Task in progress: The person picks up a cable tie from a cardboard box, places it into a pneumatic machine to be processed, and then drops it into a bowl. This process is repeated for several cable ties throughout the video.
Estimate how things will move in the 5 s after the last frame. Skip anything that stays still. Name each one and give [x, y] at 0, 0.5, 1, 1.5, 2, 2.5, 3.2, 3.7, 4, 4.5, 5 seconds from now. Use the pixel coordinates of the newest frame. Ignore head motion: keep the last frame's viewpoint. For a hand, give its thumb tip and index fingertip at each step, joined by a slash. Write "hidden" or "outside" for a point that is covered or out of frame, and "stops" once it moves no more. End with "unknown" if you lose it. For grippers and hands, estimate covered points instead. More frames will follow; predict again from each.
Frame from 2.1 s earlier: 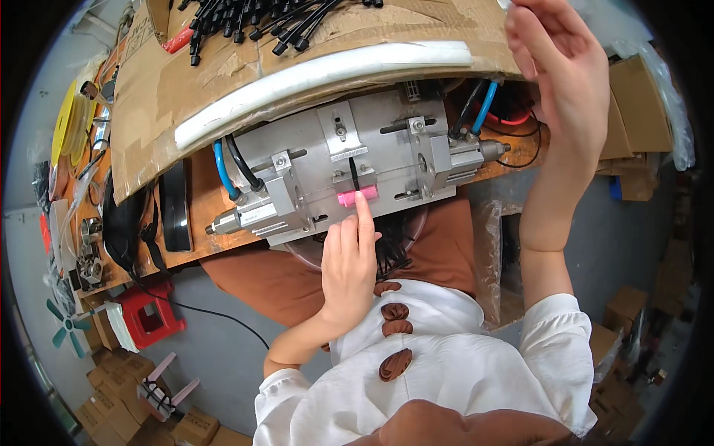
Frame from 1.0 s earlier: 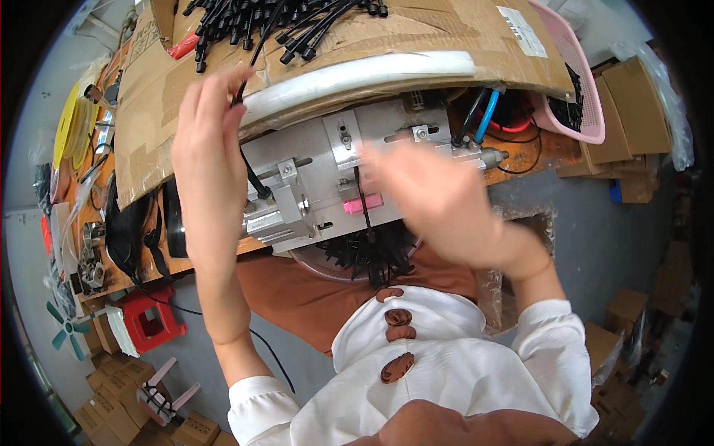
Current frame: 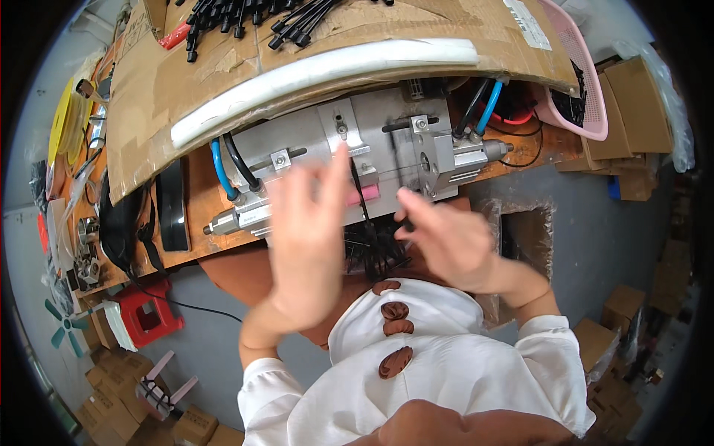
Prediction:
black cable tie: [399, 173] [352, 185] hidden hidden hidden hidden hidden hidden hidden hidden hidden
black cable tie: hidden [273, 39] [352, 177] [359, 194] [359, 194] hidden hidden hidden hidden hidden hidden
black cable tie: hidden hidden hidden hidden [269, 43] [351, 178] hidden hidden hidden hidden hidden
black cable tie: hidden hidden hidden hidden outside [359, 80] [351, 181] hidden hidden hidden hidden
black cable tie: hidden hidden hidden hidden hidden hidden [355, 6] [353, 181] [357, 174] hidden hidden
black cable tie: hidden hidden hidden hidden hidden hidden hidden hidden hidden [426, 10] [476, 49]
black cable tie: hidden hidden hidden hidden hidden hidden hidden hidden hidden [297, 36] [315, 68]
left hand: [337, 194]/[341, 144] [266, 60]/[272, 41] [358, 242]/[360, 196] [302, 176]/[321, 114] [269, 97]/[284, 33] [356, 242]/[358, 195] [335, 50]/[342, 37] [370, 242]/[358, 198] [369, 233]/[365, 184] [289, 40]/[298, 25] [325, 87]/[310, 67]
right hand: [404, 224]/[405, 186] [372, 237]/[358, 195] outside outside outside outside [363, 240]/[353, 198] outside outside [465, 38]/[448, 29] [459, 123]/[465, 97]

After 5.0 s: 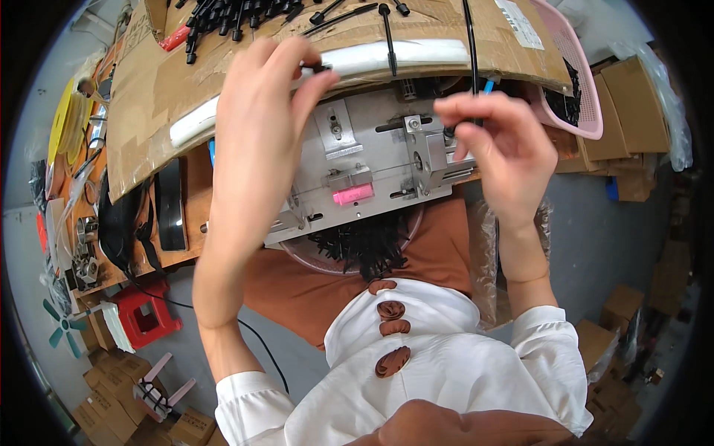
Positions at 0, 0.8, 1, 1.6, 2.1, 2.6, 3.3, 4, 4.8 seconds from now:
black cable tie: [472, 50] [407, 179] [368, 184] hidden hidden hidden hidden hidden hidden
black cable tie: [316, 68] [348, 167] [359, 203] hidden hidden hidden hidden hidden hidden
black cable tie: [389, 40] [389, 40] [389, 40] [387, 42] [482, 77] [351, 181] [365, 184] hidden hidden
black cable tie: [340, 19] [340, 19] [332, 19] [334, 173] [345, 177] hidden hidden hidden hidden
black cable tie: hidden hidden hidden hidden hidden hidden [328, 30] [351, 175] hidden
black cable tie: hidden hidden hidden hidden hidden hidden hidden [517, 58] [356, 194]
left hand: [325, 87]/[311, 67] [343, 214]/[354, 162] [286, 51]/[304, 24] [344, 236]/[342, 190] [355, 220]/[357, 169] outside [303, 100]/[319, 69] [353, 241]/[355, 191] [312, 170]/[314, 146]
right hand: [455, 123]/[461, 97] [405, 235]/[408, 197] [377, 241]/[370, 200] [403, 19]/[388, 2] [444, 179]/[454, 143] [365, 236]/[357, 199] [448, 4]/outside [497, 114]/[501, 94] [386, 223]/[375, 178]

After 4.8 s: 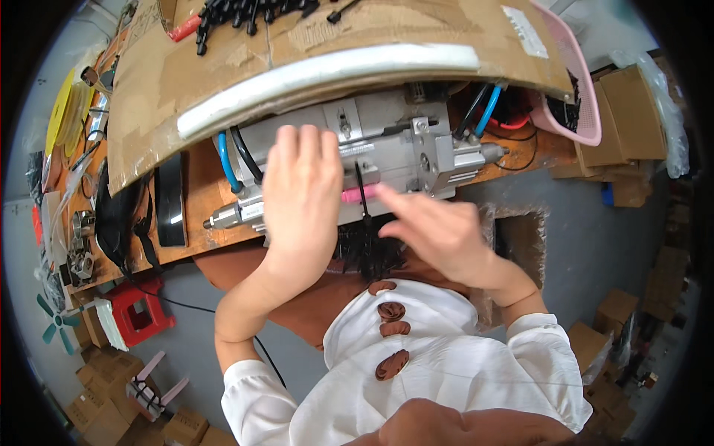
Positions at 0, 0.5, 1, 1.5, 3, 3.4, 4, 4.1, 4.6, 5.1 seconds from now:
black cable tie: [368, 136] [339, 130] [352, 177] [353, 177] hidden hidden hidden hidden hidden hidden
black cable tie: [347, 8] [340, 26] [386, 8] outside hidden hidden hidden hidden hidden hidden
left hand: [318, 171]/[321, 148] [286, 177]/[290, 156] [369, 240]/[363, 196] [370, 237]/[365, 192] [388, 263]/[387, 254] [408, 267]/[406, 248] [172, 86]/[178, 72] [172, 82]/[177, 69] [274, 21]/outside [200, 6]/outside
right hand: [390, 225]/[383, 180] [349, 25]/[340, 15] [483, 15]/[485, 4] [435, 6]/outside [451, 10]/outside [559, 41]/[557, 18] outside outside/[251, 0] outside outside

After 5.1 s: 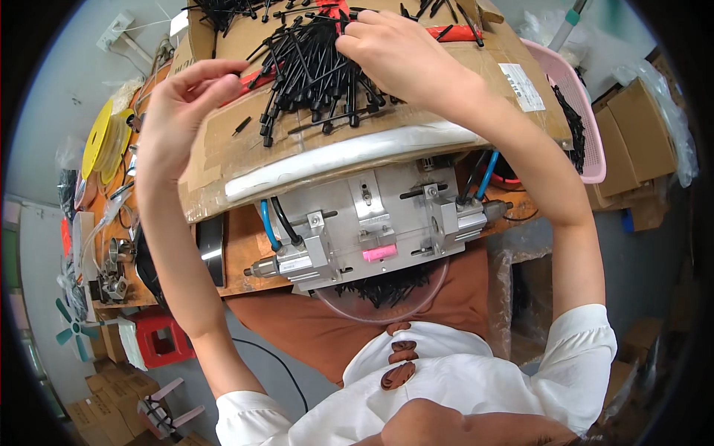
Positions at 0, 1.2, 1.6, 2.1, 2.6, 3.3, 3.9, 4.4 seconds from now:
black cable tie: [257, 58] [375, 232] hidden hidden hidden hidden hidden hidden
black cable tie: hidden [465, 181] [377, 238] [378, 233] [385, 258] hidden hidden hidden
black cable tie: [329, 120] [329, 120] [329, 138] [328, 159] [347, 227] [382, 249] hidden hidden
black cable tie: hidden hidden hidden hidden hidden [413, 235] [377, 236] hidden
black cable tie: hidden hidden hidden hidden hidden hidden [271, 101] [368, 237]
left hand: [237, 80]/[243, 66] [377, 283]/[382, 240] [363, 111]/[360, 98] [329, 172]/[324, 154] [352, 289]/[355, 256] [347, 228]/[357, 183] [278, 148]/[277, 133] [380, 291]/[376, 259]
right hand: [360, 55]/[359, 48] [455, 230]/[460, 201] [392, 287]/[382, 254] [397, 270]/[377, 234] outside [415, 286]/[415, 255] [395, 282]/[381, 247] [360, 61]/[352, 60]

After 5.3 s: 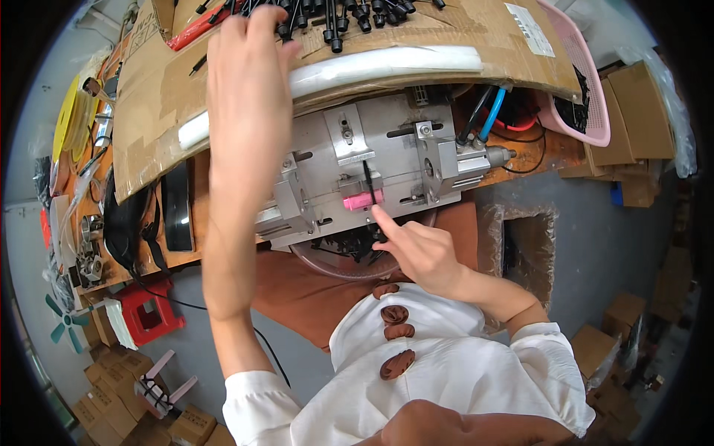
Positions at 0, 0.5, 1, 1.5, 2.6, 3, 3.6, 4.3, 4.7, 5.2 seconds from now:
black cable tie: [369, 184] [369, 202] hidden hidden hidden hidden hidden hidden hidden hidden
black cable tie: hidden [270, 99] [363, 181] hidden hidden hidden hidden hidden hidden hidden
black cable tie: hidden hidden hidden [365, 194] [367, 216] hidden hidden hidden hidden hidden
black cable tie: hidden hidden hidden hidden [335, 177] [359, 178] hidden hidden hidden hidden
black cable tie: hidden hidden hidden hidden hidden [552, 23] [360, 188] hidden hidden hidden
black cable tie: hidden hidden hidden hidden hidden hidden hidden [283, 41] [339, 184] [359, 177]
left hand: [283, 54]/[282, 25] [295, 180]/[298, 143] [369, 243]/[373, 198] [286, 20]/[279, 6] [340, 237]/[342, 203] [373, 235]/[366, 196] [346, 247]/[330, 201] [281, 55]/[289, 41] [358, 244]/[353, 200] [359, 232]/[362, 180]
right hand: [380, 245]/[378, 207] [389, 145]/[361, 105] outside [384, 245]/[371, 212] outside [560, 69]/[551, 20] [373, 244]/[365, 201] [416, 1]/outside outside [431, 210]/[438, 171]

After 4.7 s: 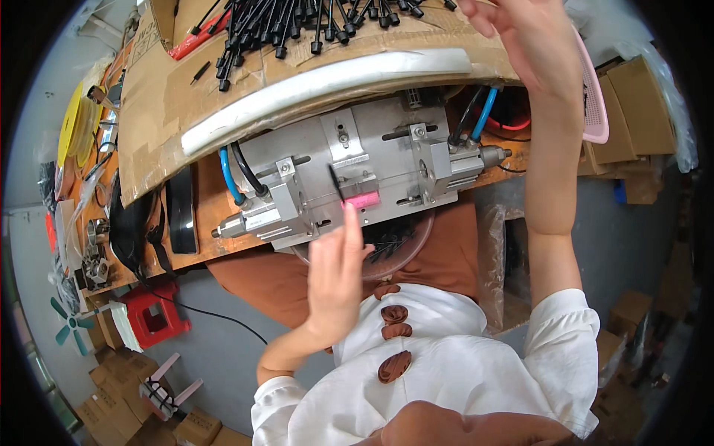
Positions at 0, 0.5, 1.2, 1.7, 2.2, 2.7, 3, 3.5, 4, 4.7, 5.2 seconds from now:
black cable tie: [337, 186] [356, 180] hidden hidden hidden hidden hidden hidden hidden hidden hidden
black cable tie: hidden [435, 168] [359, 200] hidden hidden hidden hidden hidden hidden hidden hidden
black cable tie: hidden hidden [304, 124] [361, 184] hidden hidden hidden hidden hidden hidden hidden
black cable tie: hidden hidden hidden hidden [287, 45] [283, 56] [271, 66] [335, 194] [353, 185] hidden hidden
black cable tie: hidden hidden hidden hidden hidden hidden hidden hidden [472, 80] [359, 191] [361, 223]
pink plastic basket: [592, 95] [592, 95] [592, 95] [592, 95] [592, 95] [570, 77] [566, 81] stops
left hand: [357, 244]/[349, 202] [357, 233]/[359, 182] [320, 197]/[324, 164] [362, 249]/[365, 201] [288, 52]/[291, 34] [274, 94]/[277, 77] [266, 110]/[269, 93] [352, 254]/[346, 207] [355, 245]/[359, 193] [274, 31]/[280, 19] [184, 46]/[211, 6]
right hand: outside [425, 210]/[429, 171] [386, 162]/[358, 123] outside [375, 245]/[366, 210] [574, 45]/[578, 36] [336, 4]/outside outside [461, 168]/[459, 134] [380, 239]/[362, 205] outside

